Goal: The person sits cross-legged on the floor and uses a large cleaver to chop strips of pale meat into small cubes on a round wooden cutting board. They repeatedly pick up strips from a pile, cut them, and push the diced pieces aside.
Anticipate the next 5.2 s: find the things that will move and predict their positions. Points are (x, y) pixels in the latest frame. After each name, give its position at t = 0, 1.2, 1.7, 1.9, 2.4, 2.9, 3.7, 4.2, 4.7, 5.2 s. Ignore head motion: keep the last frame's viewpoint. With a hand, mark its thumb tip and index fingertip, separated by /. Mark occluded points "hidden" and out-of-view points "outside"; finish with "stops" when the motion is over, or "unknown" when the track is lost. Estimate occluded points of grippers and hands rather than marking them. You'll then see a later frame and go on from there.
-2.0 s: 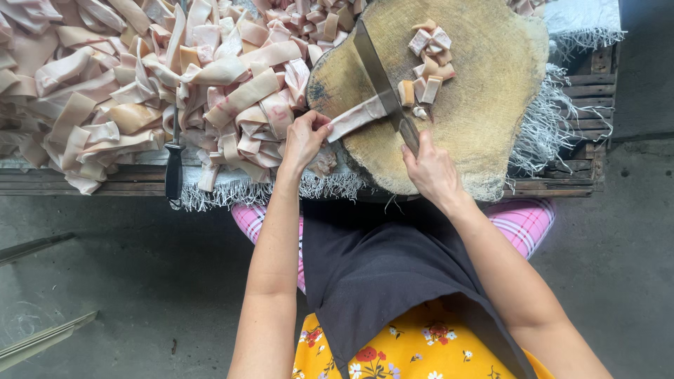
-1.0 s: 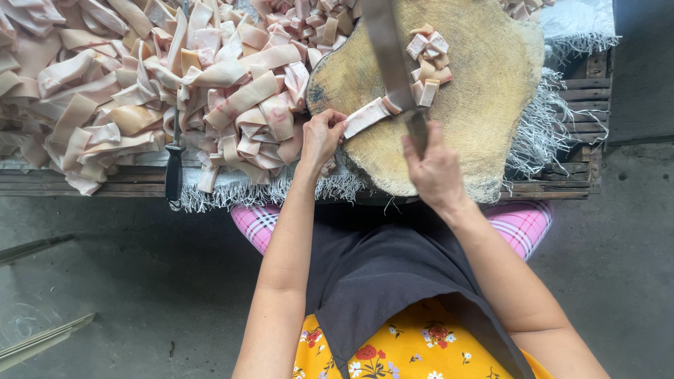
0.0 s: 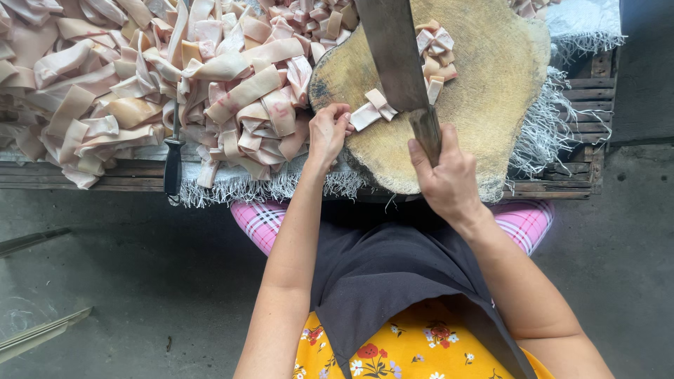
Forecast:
large cleaver: (400, 61) (437, 98) (432, 89) (425, 72) (397, 79) (387, 85) (411, 56) (394, 69) (371, 87) (356, 115)
pale meat strip: (254, 87) (259, 88) (377, 100) (367, 107) (358, 111) (363, 113) (368, 111) (366, 114) (361, 116) hidden
pale meat strip: (280, 109) (280, 109) (280, 109) (280, 109) (280, 109) (280, 109) (280, 109) (280, 109) (280, 109) (272, 83)
left hand: (346, 113)/(348, 108) (243, 104)/(239, 97) (359, 132)/(363, 105) (336, 121)/(334, 103) (331, 119)/(328, 113) (340, 117)/(337, 112) (354, 116)/(350, 112) (356, 115)/(352, 107) (356, 117)/(352, 107) (292, 105)/(262, 94)
right hand: (414, 147)/(425, 142) (449, 159)/(461, 153) (439, 153)/(454, 148) (438, 141)/(452, 134) (420, 141)/(432, 136) (409, 143)/(424, 141) (423, 134)/(435, 124) (414, 146)/(426, 137) (399, 147)/(409, 146) (389, 171)/(401, 167)

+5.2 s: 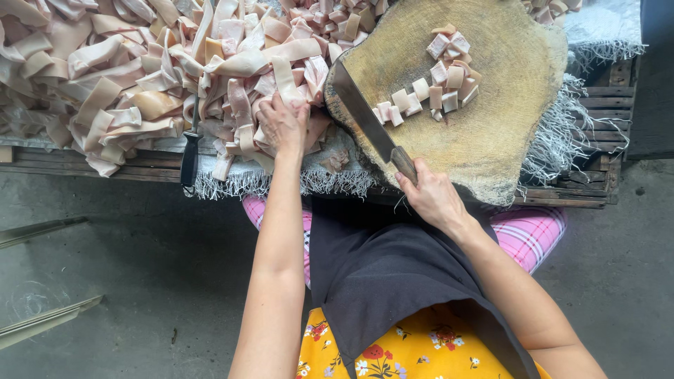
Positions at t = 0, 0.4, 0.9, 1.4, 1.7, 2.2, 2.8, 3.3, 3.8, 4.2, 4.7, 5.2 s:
large cleaver: (366, 118) (442, 95) (445, 94) (426, 59) (415, 77) (397, 89) (394, 96) (383, 102) (377, 100) (406, 65) (404, 104) (442, 93)
pile of diced meat: (449, 73) (467, 68) (461, 70) (461, 70) (461, 70) (461, 70) (461, 70) (461, 70) (461, 70) (461, 70) (447, 74) (469, 69)
pale meat strip: (286, 84) (269, 116) (403, 121) (382, 120) (373, 125) (372, 123) (373, 124) (374, 126) (383, 120) hidden hidden hidden
pale meat strip: hidden (287, 108) (287, 108) (287, 108) (287, 108) (287, 108) (287, 108) (287, 108) (287, 108) (287, 108) (281, 106) (271, 112)
left hand: (303, 107)/(274, 96) (265, 108)/(266, 100) (371, 112)/(374, 113) (348, 127)/(341, 120) (346, 128)/(340, 124) (351, 127)/(346, 125) (356, 123)/(353, 121) (362, 119)/(358, 114) (361, 114)/(360, 108) (338, 126)/(333, 106) (269, 106)/(269, 102) (311, 101)/(303, 92)
right hand: (398, 175)/(411, 171) (456, 156)/(473, 154) (457, 156)/(470, 155) (434, 139)/(445, 129) (433, 144)/(446, 136) (423, 150)/(435, 146) (418, 156)/(430, 152) (408, 161)/(423, 158) (402, 159)/(418, 156) (421, 143)/(429, 147) (428, 160)/(442, 154) (452, 158)/(470, 153)

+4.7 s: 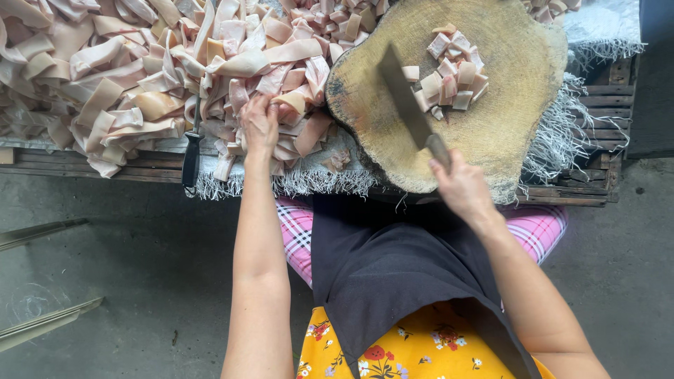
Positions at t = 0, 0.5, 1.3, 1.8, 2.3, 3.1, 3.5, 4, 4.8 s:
large cleaver: (409, 103) (447, 93) (456, 94) (457, 93) (455, 94) (449, 94) (434, 60) (454, 51) (398, 85)
pile of diced meat: (453, 74) (476, 69) stops
pale meat strip: (288, 102) (275, 108) (290, 103) (292, 100) (305, 83) (389, 114) (381, 119) (378, 120) (372, 124)
left hand: (275, 103)/(275, 99) (316, 99)/(308, 90) (310, 113)/(307, 110) (269, 56)/(269, 64) (308, 85)/(304, 84) (347, 118)/(344, 114) (340, 135)/(338, 132) (345, 133)/(344, 128) (350, 130)/(348, 124)
right hand: (432, 160)/(446, 153) (456, 158)/(474, 153) (461, 158)/(475, 161) (461, 158)/(476, 159) (460, 159)/(475, 158) (458, 157)/(471, 156) (442, 139)/(458, 130) (448, 129)/(464, 125) (424, 148)/(440, 141)

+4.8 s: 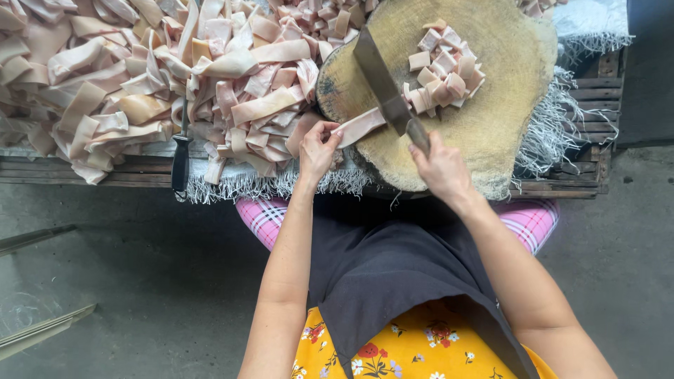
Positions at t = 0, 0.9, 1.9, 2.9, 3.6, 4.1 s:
large cleaver: (384, 86) (409, 65) (375, 95) (433, 98) (436, 62) (414, 63)
pale meat strip: (360, 126) (375, 120) (377, 120) hidden hidden hidden
pale meat strip: (266, 105) (266, 105) (266, 105) (325, 103) (367, 119) (365, 121)
left hand: (338, 133)/(336, 127) (363, 121)/(361, 112) (369, 119)/(367, 113) (311, 98)/(316, 96) (341, 128)/(334, 130) (339, 129)/(334, 129)
right hand: (413, 148)/(428, 140) (429, 140)/(442, 135) (403, 155)/(417, 146) (451, 160)/(466, 160) (448, 144)/(462, 139) (431, 135)/(446, 124)

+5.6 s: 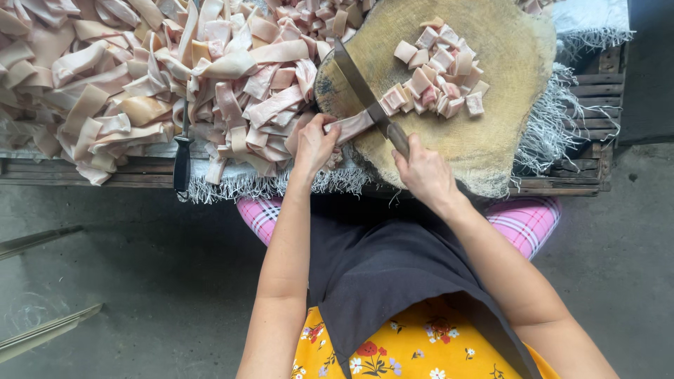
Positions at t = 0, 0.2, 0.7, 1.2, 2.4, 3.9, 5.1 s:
large cleaver: (364, 95) (393, 90) (381, 72) (400, 61) (380, 72) (417, 97) (428, 57)
pale meat strip: (352, 126) (351, 130) (371, 119) (373, 120) (363, 124) hidden hidden
pale meat strip: (274, 106) (274, 106) (274, 106) (274, 106) (282, 102) (292, 86) (358, 119)
left hand: (337, 127)/(333, 123) (337, 129)/(333, 122) (357, 122)/(351, 115) (358, 120)/(353, 111) (305, 120)/(277, 105) (291, 101)/(273, 83) (327, 129)/(325, 122)
right hand: (395, 153)/(410, 144) (418, 147)/(433, 137) (406, 145)/(421, 135) (412, 142)/(426, 136) (409, 142)/(419, 141) (434, 160)/(446, 152) (437, 130)/(450, 122)

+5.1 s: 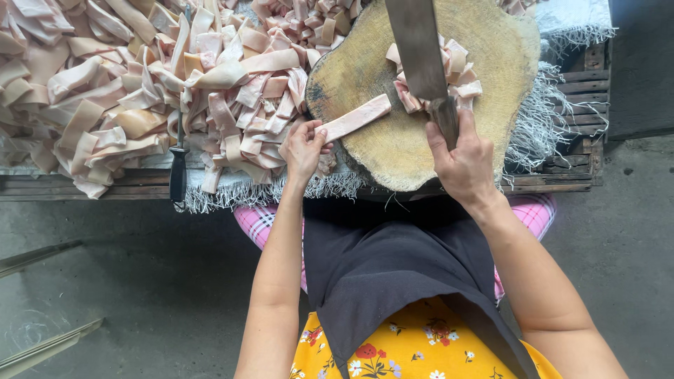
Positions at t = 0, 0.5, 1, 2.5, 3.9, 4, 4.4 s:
large cleaver: (420, 55) (393, 63) (388, 75) (405, 57) (374, 129) (368, 124) (357, 95)
pale meat strip: (354, 119) (348, 126) (353, 128) (382, 91) hidden hidden hidden
left hand: (323, 130)/(321, 122) (323, 135)/(318, 130) (336, 133)/(329, 130) (357, 119)/(349, 102) (347, 135)/(342, 125) stops
right hand: (431, 128)/(444, 120) (417, 132)/(434, 121) (412, 139)/(426, 132) (430, 133)/(443, 128) (406, 187)/(422, 179) (400, 180)/(417, 174) (386, 147)/(400, 142)

